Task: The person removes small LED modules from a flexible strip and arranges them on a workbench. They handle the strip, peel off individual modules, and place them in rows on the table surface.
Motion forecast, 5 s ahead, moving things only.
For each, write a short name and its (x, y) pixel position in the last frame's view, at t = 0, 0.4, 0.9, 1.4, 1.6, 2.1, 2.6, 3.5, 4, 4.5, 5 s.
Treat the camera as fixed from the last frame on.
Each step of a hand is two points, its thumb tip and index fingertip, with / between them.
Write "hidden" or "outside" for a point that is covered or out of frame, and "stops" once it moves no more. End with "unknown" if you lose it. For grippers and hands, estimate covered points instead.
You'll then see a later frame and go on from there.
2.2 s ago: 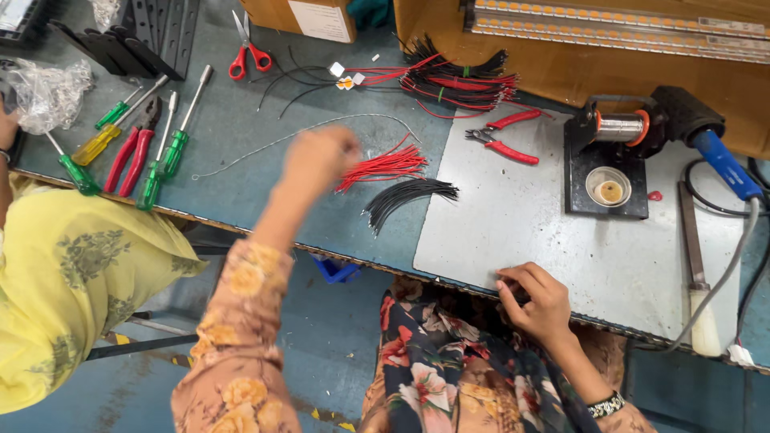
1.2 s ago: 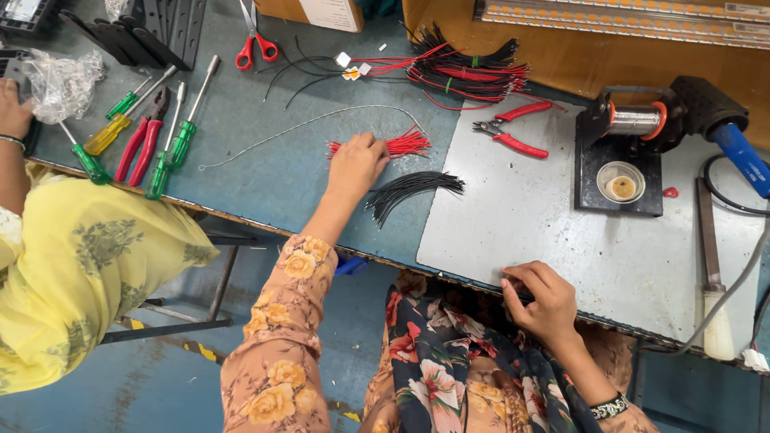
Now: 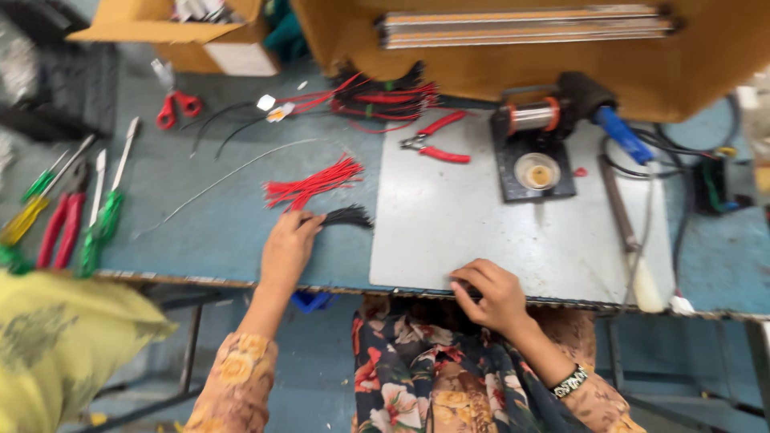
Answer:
clear plastic LED tube: hidden hidden (537, 26) (529, 22) (504, 18) (600, 306) (686, 407) (646, 373) (642, 378) (643, 369) (645, 350)
small black end cap: hidden hidden hidden (378, 34) (367, 80) (317, 283) (502, 249) (465, 246) (460, 239) (452, 242) (452, 257)
bunch of yellow and white LED modules: hidden hidden hidden (529, 22) (504, 18) (600, 306) (673, 397) (627, 360) (623, 365) (623, 356) (626, 341)
left hand: (321, 231)/(323, 218) (342, 179)/(326, 184) (449, 43)/(447, 13) (458, 37)/(452, 18) (430, 48)/(427, 24) (422, 303)/(427, 272) (464, 253)/(474, 227) (460, 255)/(475, 239) (455, 250)/(470, 233) (455, 257)/(458, 236) (451, 268)/(458, 250)
right hand: (456, 283)/(456, 277) (459, 283)/(460, 277) (473, 282)/(475, 276) (474, 284)/(476, 277) (471, 281)/(474, 275) (487, 353)/(463, 269) (628, 349)/(612, 325) (578, 317)/(561, 300) (566, 312)/(552, 294) (572, 312)/(556, 296) (584, 312)/(565, 298)

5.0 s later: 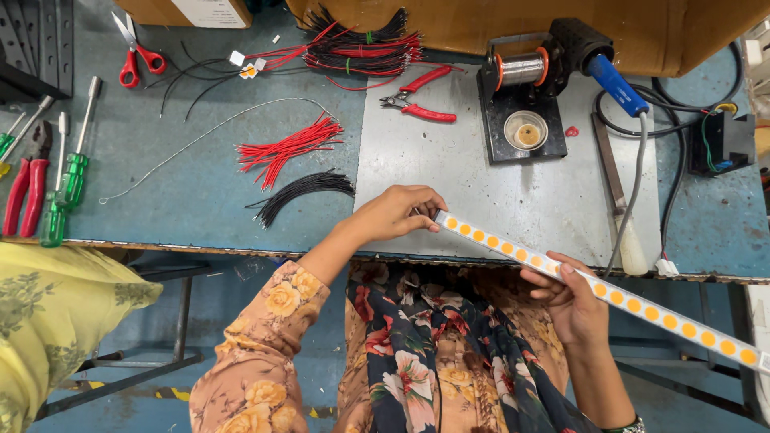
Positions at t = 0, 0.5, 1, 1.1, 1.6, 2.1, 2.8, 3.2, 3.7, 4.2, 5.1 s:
clear plastic LED tube: (626, 301) (624, 296) (623, 301) (622, 301) (623, 302) (629, 300) (609, 279) (604, 280) (610, 288) (602, 263) (578, 225)
small black end cap: (434, 215) (439, 212) (437, 206) (437, 206) (438, 203) (440, 201) (386, 138) (292, 62) (301, 72) (311, 83) (311, 83)
bunch of yellow and white LED modules: (608, 293) (606, 288) (603, 290) (601, 289) (601, 290) (608, 291) (597, 274) (593, 274) (599, 282) (590, 256) (560, 218)
left hand: (434, 226)/(441, 208) (437, 224)/(444, 204) (433, 219)/(441, 197) (433, 217)/(442, 194) (435, 212)/(444, 193) (429, 210)/(446, 197) (383, 151)/(402, 135) (298, 71)/(296, 50) (350, 119)/(346, 92) (434, 206)/(447, 175) (417, 175)/(425, 152)
right hand: (568, 268)/(550, 255) (574, 265)/(556, 253) (556, 259)/(539, 246) (555, 258)/(539, 245) (557, 257)/(543, 244) (565, 256)/(548, 244) (560, 245)/(545, 235) (560, 246)/(546, 235) (560, 253)/(547, 241) (542, 227)/(533, 217) (537, 200)/(528, 191)

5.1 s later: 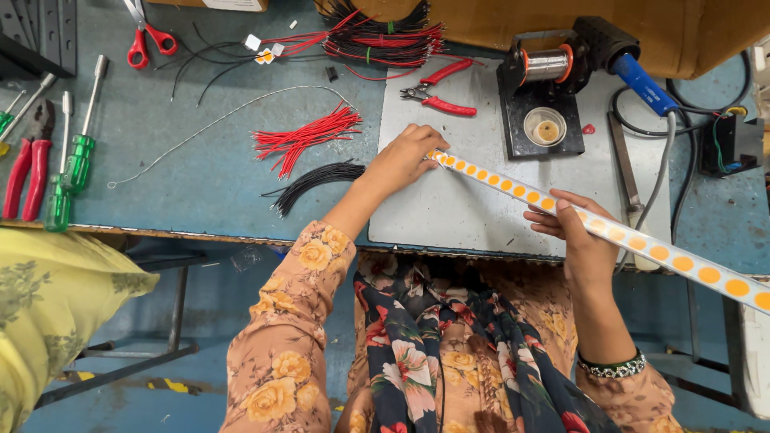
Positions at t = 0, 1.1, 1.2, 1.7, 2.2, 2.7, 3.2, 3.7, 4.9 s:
clear plastic LED tube: (602, 226) (583, 215) (580, 209) (600, 188) (600, 176) (606, 180) (617, 193) (624, 197) (637, 206)
bunch of yellow and white LED modules: (584, 219) (553, 201) (546, 194) (569, 178) (557, 161) (550, 159) (528, 158) (528, 160) (521, 158)
left hand: (437, 170)/(447, 147) (420, 154)/(427, 128) (418, 147)/(426, 121) (403, 139)/(407, 117) (415, 145)/(415, 126) (412, 141)/(413, 123) stops
right hand: (563, 200)/(552, 190) (547, 190)/(538, 182) (539, 182)/(530, 172) (547, 154)/(539, 153) (550, 145)/(543, 142) (558, 147)/(551, 144) (572, 159)/(562, 156) (578, 163)/(568, 160) (597, 172)/(585, 170)

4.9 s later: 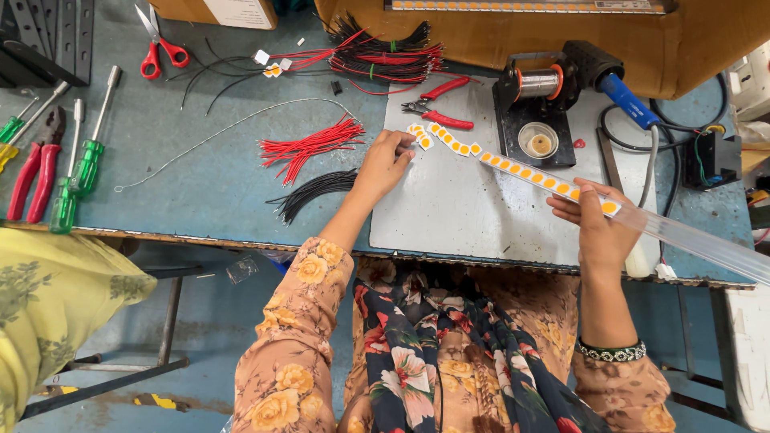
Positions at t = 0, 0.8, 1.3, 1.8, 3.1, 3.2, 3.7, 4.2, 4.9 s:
clear plastic LED tube: (626, 214) (633, 215) (629, 219) (633, 233) (653, 257) (654, 257) (664, 266) (663, 274) (703, 301)
bunch of yellow and white LED modules: (517, 170) (518, 171) (510, 177) (503, 182) (496, 181) (494, 180) (496, 177) (486, 170) (490, 167)
left hand: (410, 153)/(411, 140) (411, 153)/(412, 140) (411, 154)/(412, 142) (417, 159)/(417, 146) (451, 188)/(452, 173) (459, 191)/(460, 176) (473, 199)/(475, 181) (485, 210)/(487, 193) (523, 222)/(528, 202)
right hand: (588, 183)/(577, 182) (602, 186)/(589, 185) (609, 196)/(594, 194) (613, 209)/(599, 208) (643, 237)/(626, 233) (643, 238)/(625, 234) (656, 246)/(637, 241) (658, 256)/(643, 249) (683, 276)/(665, 268)

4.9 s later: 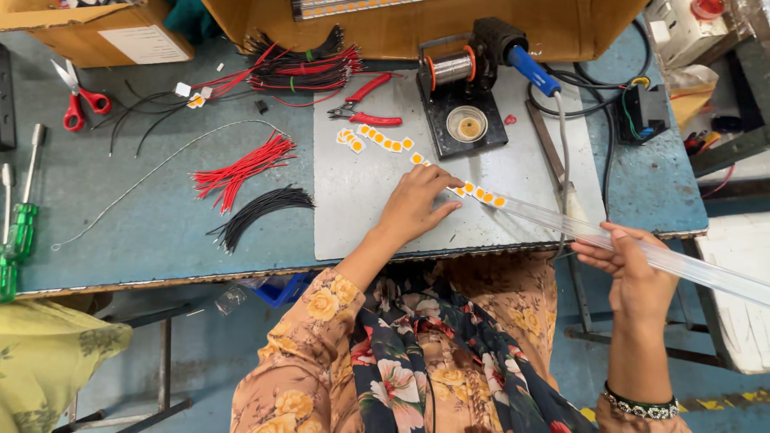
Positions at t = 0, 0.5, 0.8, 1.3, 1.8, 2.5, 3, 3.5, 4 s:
clear plastic LED tube: (644, 253) (651, 260) (652, 263) (654, 266) (660, 270) (654, 269) (640, 269) (628, 267) (609, 274)
bunch of yellow and white LED modules: (416, 158) (417, 159) (420, 157) (420, 157) (421, 156) (402, 146) (374, 140) (391, 144) (392, 142)
left hand: (458, 206)/(460, 185) (469, 216)/(477, 190) (466, 214)/(474, 188) (468, 216)/(476, 190) (489, 227)/(499, 194) (451, 206)/(458, 192) (419, 173)/(424, 164) (442, 196)/(443, 183) (421, 194)/(419, 176)
right hand: (621, 232)/(605, 226) (623, 235)/(606, 232) (628, 240)/(612, 235) (635, 241)/(617, 237) (649, 251)/(629, 250) (656, 256)/(634, 252) (636, 252)/(618, 248) (633, 257)/(608, 250) (594, 257)/(577, 251)

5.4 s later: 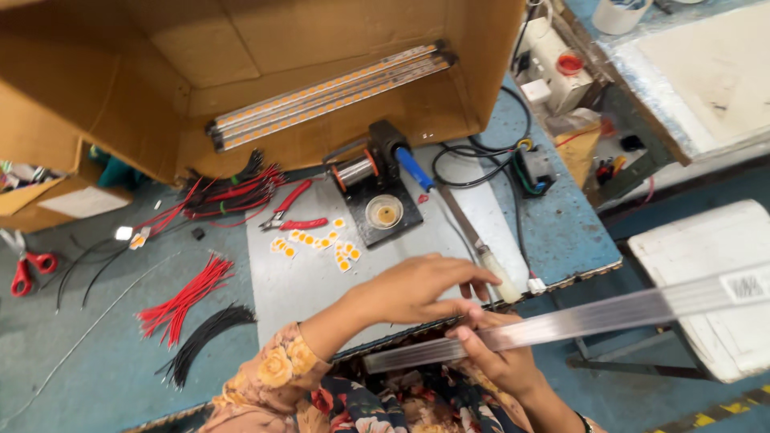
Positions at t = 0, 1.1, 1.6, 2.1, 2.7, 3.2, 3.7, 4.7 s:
clear plastic LED tube: (571, 321) (415, 266) (444, 307) (467, 332) (468, 327) (457, 336) (460, 337) (456, 348)
small black end cap: (199, 233) (199, 233) (184, 226) (193, 223) (291, 272) (300, 279) (304, 284) (302, 314)
left hand: (473, 312)/(495, 281) (318, 374)/(319, 351) (184, 230)/(174, 224) (195, 227)/(184, 222) (272, 279)/(282, 262) (281, 286)/(293, 268) (285, 290)/(298, 273) (275, 324)/(310, 301)
right hand: (462, 332)/(454, 334) (437, 352)/(447, 338) (460, 324)/(460, 304) (464, 348)/(474, 318) (476, 344)/(482, 315) (480, 346)/(487, 317) (483, 350)/(490, 321) (488, 358)/(493, 327)

